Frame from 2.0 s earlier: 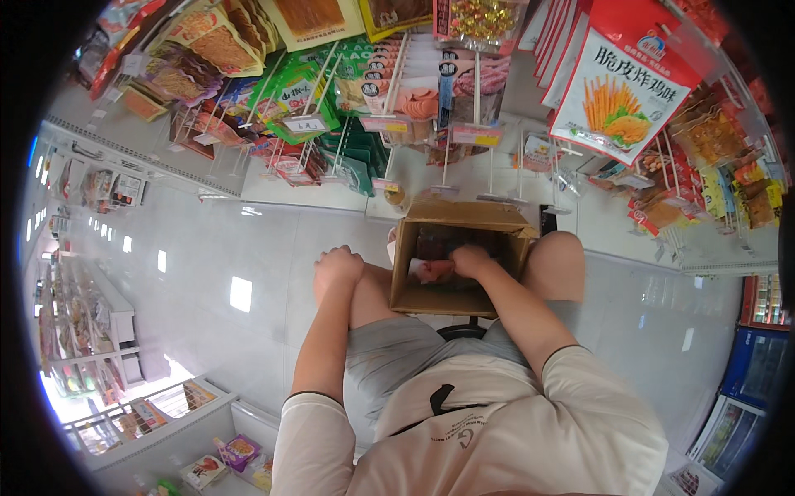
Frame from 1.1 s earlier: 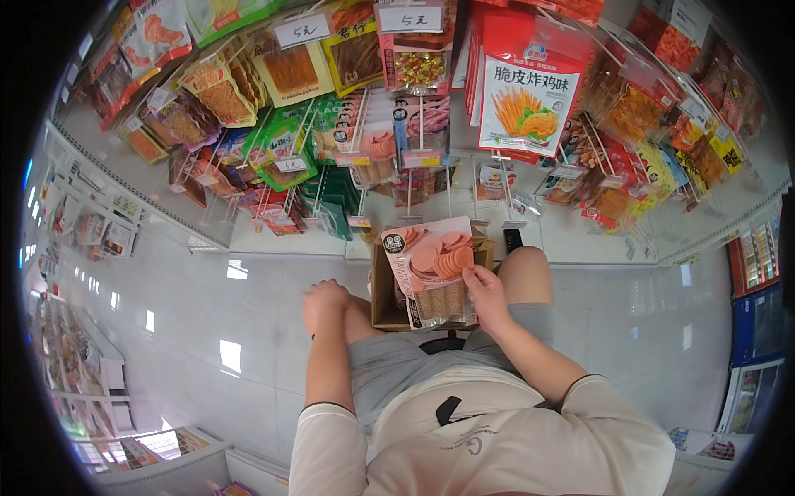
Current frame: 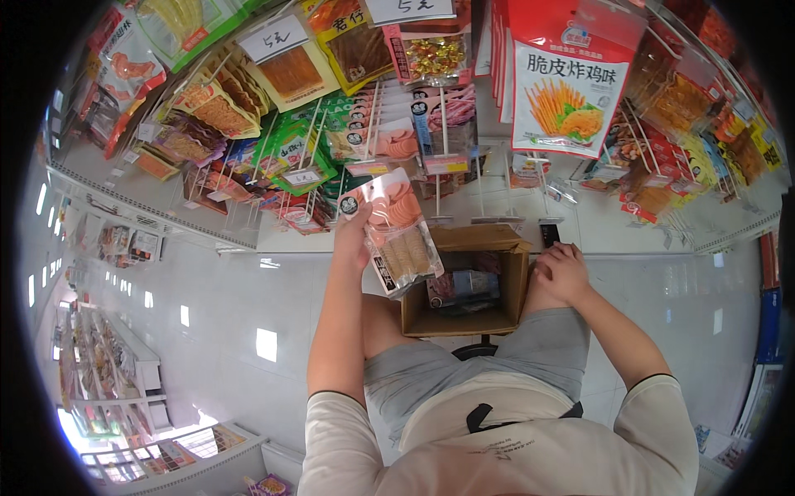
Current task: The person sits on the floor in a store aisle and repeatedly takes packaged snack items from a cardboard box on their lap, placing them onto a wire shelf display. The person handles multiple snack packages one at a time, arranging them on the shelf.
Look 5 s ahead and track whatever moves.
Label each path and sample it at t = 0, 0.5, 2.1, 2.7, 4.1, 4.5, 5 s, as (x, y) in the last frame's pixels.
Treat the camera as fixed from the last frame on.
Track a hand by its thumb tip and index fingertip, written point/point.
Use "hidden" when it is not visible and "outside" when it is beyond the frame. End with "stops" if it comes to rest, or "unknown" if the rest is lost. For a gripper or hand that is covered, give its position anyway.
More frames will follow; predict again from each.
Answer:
pink sausage snack packet: (393, 232) (394, 205) (394, 161) stops
green snack packet: hidden hidden hidden hidden (464, 308) (482, 285) (500, 294)
left hand: (368, 204)/(368, 196) (361, 183)/(364, 176) (377, 210)/(363, 201) (364, 292)/(359, 291) (352, 292)/(347, 292) stops
right hand: (539, 274)/(541, 261) (540, 267)/(542, 263) (543, 263)/(546, 263) (518, 304)/(506, 299) (485, 296)/(482, 299) (514, 268)/(506, 266) (515, 264)/(498, 263)

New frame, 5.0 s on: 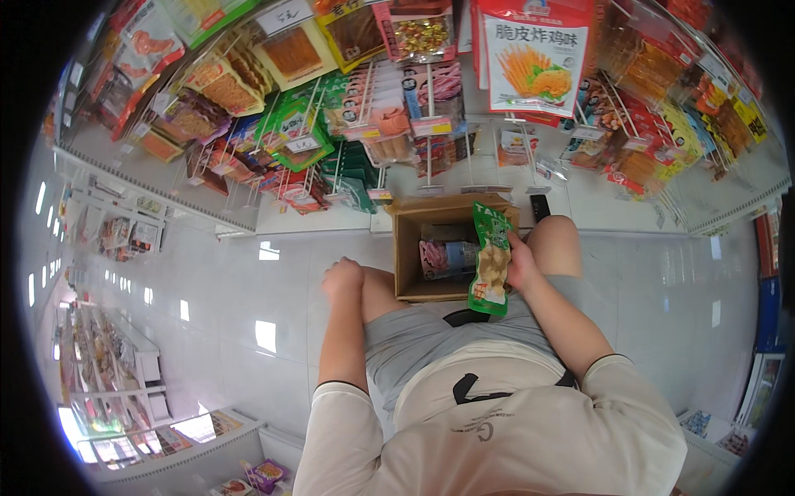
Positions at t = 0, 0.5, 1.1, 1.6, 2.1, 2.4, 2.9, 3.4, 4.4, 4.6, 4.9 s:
green snack packet: (491, 260) (474, 247) (348, 190) (318, 160) (330, 150) (329, 130) (331, 123) (341, 115) (334, 120) stops
right hand: (505, 231)/(488, 231) (502, 220)/(487, 219) (372, 160)/(369, 168) (334, 136)/(330, 143) (339, 143)/(337, 150) (337, 119)/(337, 122) (326, 147)/(343, 125) (338, 138)/(350, 112) (469, 259)/(471, 244) (469, 253)/(471, 241) (470, 256)/(469, 248)

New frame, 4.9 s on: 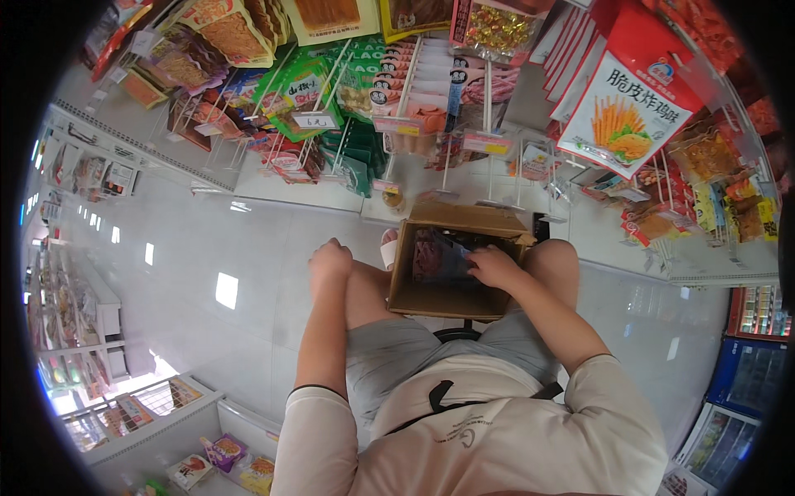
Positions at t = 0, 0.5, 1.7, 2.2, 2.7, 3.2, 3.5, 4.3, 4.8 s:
pink and blue meat snack packet: (443, 258) (470, 278) (464, 213) (486, 182) (483, 190) (493, 159) (489, 115) (481, 114) (481, 114)
left hand: (340, 248)/(336, 248) (371, 247)/(374, 240) (437, 197)/(438, 188) (445, 170)/(444, 161) (436, 180)/(437, 172) (440, 153)/(439, 148) (448, 110)/(442, 109) (342, 257)/(335, 246) (351, 253)/(347, 251)
right hand: (469, 270)/(468, 261) (514, 294)/(489, 277) (538, 277)/(547, 255) (537, 272)/(541, 251) (542, 270)/(543, 254) (543, 267)/(543, 253) (545, 266)/(544, 253) (541, 267)/(539, 250) (476, 282)/(468, 268)

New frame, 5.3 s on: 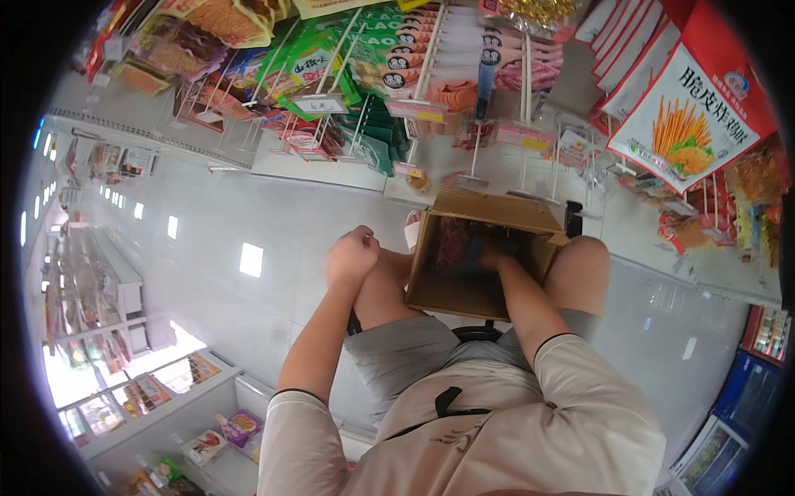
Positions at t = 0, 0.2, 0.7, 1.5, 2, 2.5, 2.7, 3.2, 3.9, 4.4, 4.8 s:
pink and blue meat snack packet: (465, 246) (458, 249) (458, 248) (489, 321) (479, 277) (542, 243) (527, 228) (493, 170) (490, 173) (489, 163) (499, 83)
left hand: (371, 239)/(370, 233) (369, 241)/(367, 236) (368, 237)/(366, 232) (416, 274)/(424, 265) (438, 289)/(447, 268) (460, 304)/(465, 294) (377, 236)/(365, 219) (355, 241)/(350, 238) (351, 239)/(349, 238) (351, 239)/(350, 237) (353, 233)/(351, 233)
right hand: (468, 251)/(470, 228) (462, 257)/(468, 234) (471, 257)/(466, 244) (530, 315)/(524, 312) (500, 333)/(512, 300) (596, 238)/(595, 216) (573, 180)/(566, 171) (521, 131)/(512, 127) (523, 144)/(513, 140) (520, 133)/(510, 128) (521, 70)/(526, 74)

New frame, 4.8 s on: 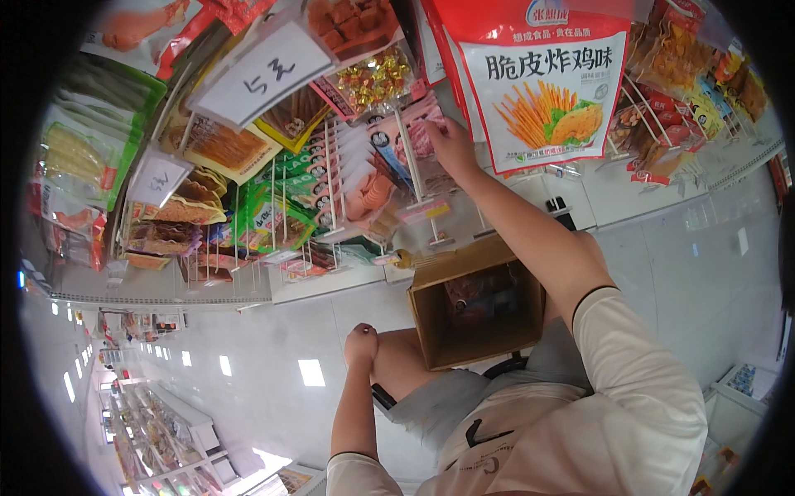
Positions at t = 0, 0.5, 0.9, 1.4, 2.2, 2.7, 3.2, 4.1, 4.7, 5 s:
pink and blue meat snack packet: (478, 296) (478, 296) (478, 296) (478, 296) (470, 298) (469, 298) (453, 318) (476, 348) (442, 250) (443, 244)
left hand: (370, 328)/(370, 327) (374, 329)/(374, 328) (374, 324)/(374, 323) (373, 321)/(374, 319) (374, 323)/(374, 321) (372, 322)/(372, 321) (371, 322)/(370, 322) (432, 284)/(425, 283) (403, 216)/(400, 205) (399, 219)/(397, 205)
right hand: (426, 127)/(434, 124) (456, 303)/(457, 300) (468, 314)/(459, 301) (471, 311)/(463, 302) (483, 293)/(480, 283) (480, 289)/(476, 281) (498, 294)/(485, 290) (531, 307)/(526, 293) (565, 260)/(562, 249) (564, 257)/(562, 250)

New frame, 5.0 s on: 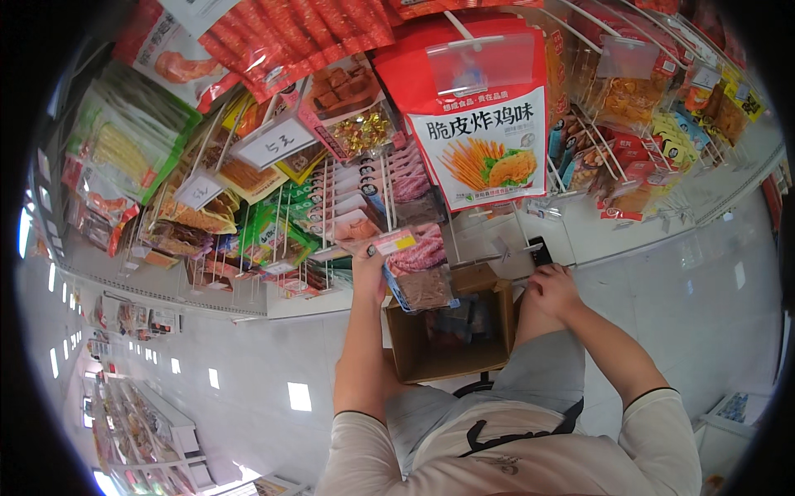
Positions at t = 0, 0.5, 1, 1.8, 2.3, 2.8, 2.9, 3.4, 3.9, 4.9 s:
pink and blue meat snack packet: (414, 267) (414, 259) (413, 221) (410, 210) stops
pink and blue meat snack packet: (451, 322) (451, 322) (451, 322) (451, 322) (451, 322) (452, 321) (461, 316) (463, 325) (457, 338) (455, 294)
left hand: (385, 245)/(383, 233) (384, 241)/(382, 228) (383, 195)/(379, 197) (421, 293)/(415, 283) (369, 357)/(364, 349) (365, 351)/(364, 352) stops
right hand: (535, 289)/(534, 283) (537, 288)/(535, 282) (536, 287)/(534, 283) (538, 283)/(537, 280) (535, 293)/(530, 284) (455, 352)/(448, 349) (453, 349)/(442, 346) (454, 355)/(447, 345) (445, 371)/(458, 362) (492, 290)/(486, 284)

